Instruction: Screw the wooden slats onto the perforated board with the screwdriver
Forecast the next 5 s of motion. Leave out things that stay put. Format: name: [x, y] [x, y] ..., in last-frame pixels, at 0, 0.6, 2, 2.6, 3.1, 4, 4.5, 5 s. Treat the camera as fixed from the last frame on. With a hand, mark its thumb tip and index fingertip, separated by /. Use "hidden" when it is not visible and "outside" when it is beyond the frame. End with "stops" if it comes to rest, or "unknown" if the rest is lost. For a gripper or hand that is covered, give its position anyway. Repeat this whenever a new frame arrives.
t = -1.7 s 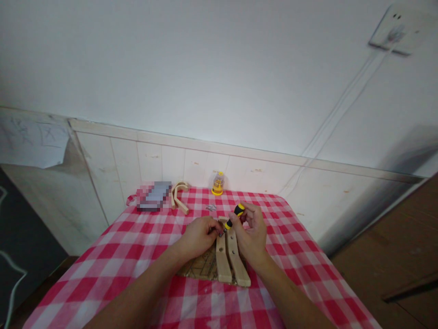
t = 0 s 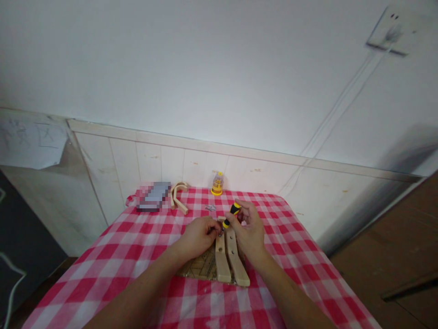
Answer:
yellow and black screwdriver: [230, 217] [231, 218] [230, 226] [230, 227] [232, 218] stops
right hand: [228, 213]/[234, 201] [230, 212]/[236, 203] [230, 219]/[232, 209] [229, 217]/[236, 211] [233, 211]/[238, 201] [230, 213]/[229, 199] [228, 213]/[231, 200] [230, 213]/[235, 203]

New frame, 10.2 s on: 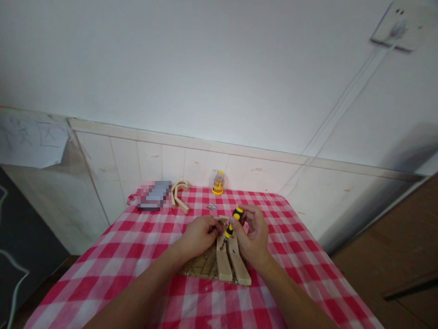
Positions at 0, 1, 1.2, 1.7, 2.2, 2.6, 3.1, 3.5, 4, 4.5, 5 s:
yellow and black screwdriver: [232, 226] [230, 228] [231, 228] [231, 227] [233, 217] [231, 217] [229, 218] [229, 218] [231, 218] [233, 224] [230, 227]
right hand: [234, 217]/[239, 208] [230, 219]/[235, 210] [231, 219]/[237, 211] [229, 218]/[237, 211] [235, 212]/[240, 201] [233, 212]/[236, 199] [231, 213]/[233, 201] [230, 212]/[236, 205] [230, 212]/[238, 205] [234, 216]/[237, 203] [232, 222]/[232, 207]

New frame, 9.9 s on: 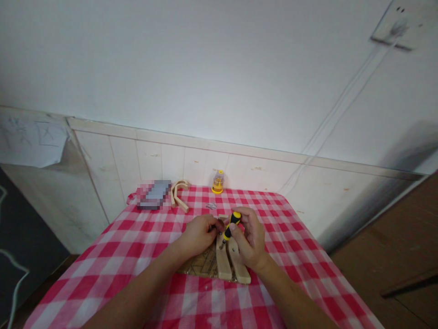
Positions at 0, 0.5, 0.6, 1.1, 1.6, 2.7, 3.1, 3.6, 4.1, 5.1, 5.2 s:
yellow and black screwdriver: [230, 228] [231, 227] [231, 227] [233, 221] [230, 216] [231, 217] [232, 224] [229, 227] [230, 226] [231, 217] [231, 217]
right hand: [234, 224]/[233, 210] [230, 219]/[236, 211] [231, 219]/[237, 211] [234, 214]/[239, 206] [232, 212]/[235, 199] [232, 211]/[240, 206] [232, 216]/[237, 205] [232, 222]/[232, 209] [229, 219]/[236, 210] [232, 211]/[239, 201] [232, 211]/[238, 201]

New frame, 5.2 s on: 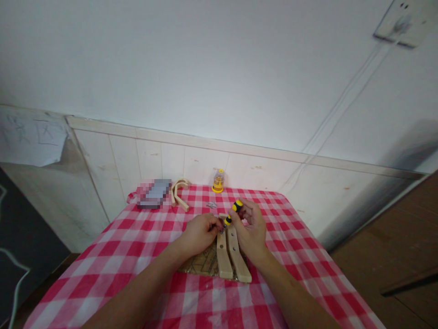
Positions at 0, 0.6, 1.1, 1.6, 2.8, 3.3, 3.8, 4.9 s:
yellow and black screwdriver: [231, 216] [230, 216] [232, 217] [230, 216] [230, 227] [231, 225] [231, 225] [231, 214]
right hand: [232, 210]/[239, 200] [230, 210]/[234, 198] [231, 209]/[239, 203] [232, 213]/[237, 201] [232, 223]/[230, 208] [230, 218]/[235, 209] [229, 216]/[236, 208] [232, 210]/[234, 195]

